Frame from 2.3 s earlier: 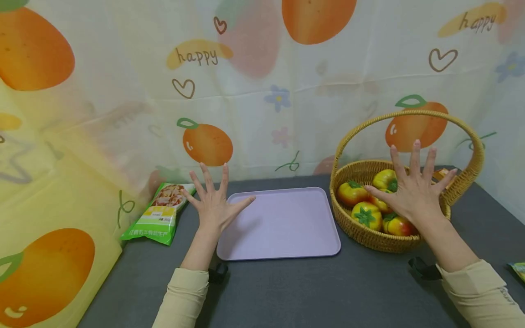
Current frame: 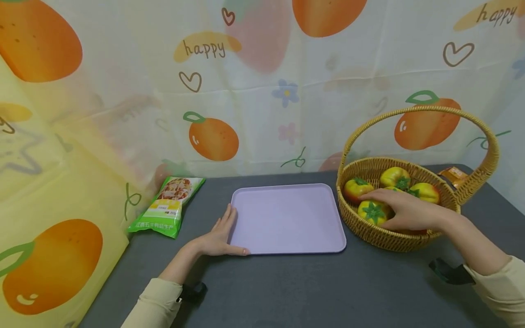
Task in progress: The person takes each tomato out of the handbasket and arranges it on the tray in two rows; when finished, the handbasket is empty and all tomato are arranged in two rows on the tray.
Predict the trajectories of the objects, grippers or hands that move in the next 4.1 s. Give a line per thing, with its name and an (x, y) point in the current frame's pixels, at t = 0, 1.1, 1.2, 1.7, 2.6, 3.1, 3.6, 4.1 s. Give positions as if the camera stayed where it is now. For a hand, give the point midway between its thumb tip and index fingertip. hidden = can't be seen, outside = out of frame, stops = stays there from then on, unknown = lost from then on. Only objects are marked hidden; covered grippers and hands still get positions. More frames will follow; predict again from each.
yellow-red tomato: (372, 213) (360, 195) (357, 194) (331, 196) (287, 199) (272, 199) (259, 198) (253, 196)
right hand: (360, 212) (354, 190) (349, 189) (323, 190) (279, 195) (265, 194) (253, 192) (246, 191)

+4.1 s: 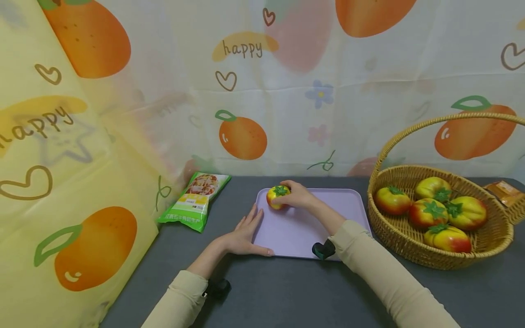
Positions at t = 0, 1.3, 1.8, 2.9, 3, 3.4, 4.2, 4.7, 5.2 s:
right hand: (272, 192) (282, 190) (296, 192) (351, 195) (359, 194) (377, 190) stops

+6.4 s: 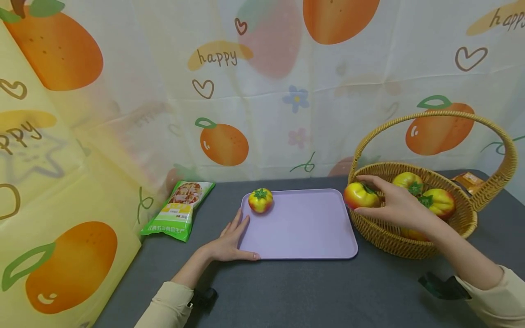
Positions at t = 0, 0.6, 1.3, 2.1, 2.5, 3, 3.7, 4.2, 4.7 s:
yellow-red tomato: (361, 196) (334, 200) (311, 201) (295, 199) (291, 199) stops
right hand: (349, 193) (324, 197) (301, 199) (287, 198) (283, 199) (281, 198) (290, 192) (299, 193) (318, 193)

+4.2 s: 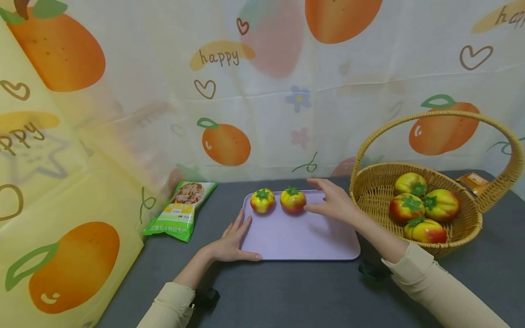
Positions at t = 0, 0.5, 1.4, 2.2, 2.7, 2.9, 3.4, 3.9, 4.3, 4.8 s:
yellow-red tomato: (406, 209) (406, 209) (406, 209) (403, 206) (400, 205) (399, 204) (390, 202) (378, 201) (363, 202) (341, 205)
right hand: (301, 193) (320, 193) (371, 192) (388, 200) unknown

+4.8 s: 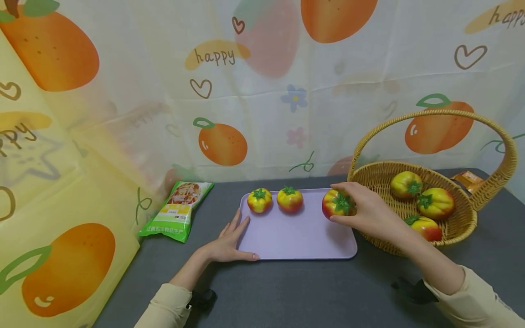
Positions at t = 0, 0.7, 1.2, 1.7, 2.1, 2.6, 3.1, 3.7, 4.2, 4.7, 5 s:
yellow-red tomato: (338, 204) (321, 202) stops
right hand: (325, 202) (308, 199) (309, 197) (310, 196) (310, 192) (318, 191) (341, 194) (385, 187) (395, 176) (394, 183) (389, 186)

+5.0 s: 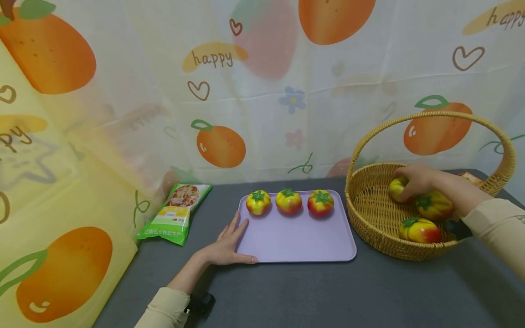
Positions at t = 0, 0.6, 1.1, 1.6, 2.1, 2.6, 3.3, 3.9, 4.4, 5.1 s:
yellow-green tomato: (402, 190) (391, 187) (382, 196) (361, 204) (328, 218) (301, 225) (273, 232) (259, 236) stops
right hand: (388, 187) (375, 187) (372, 192) (351, 201) (319, 215) (290, 223) (262, 230) (250, 233) (247, 234) (263, 228)

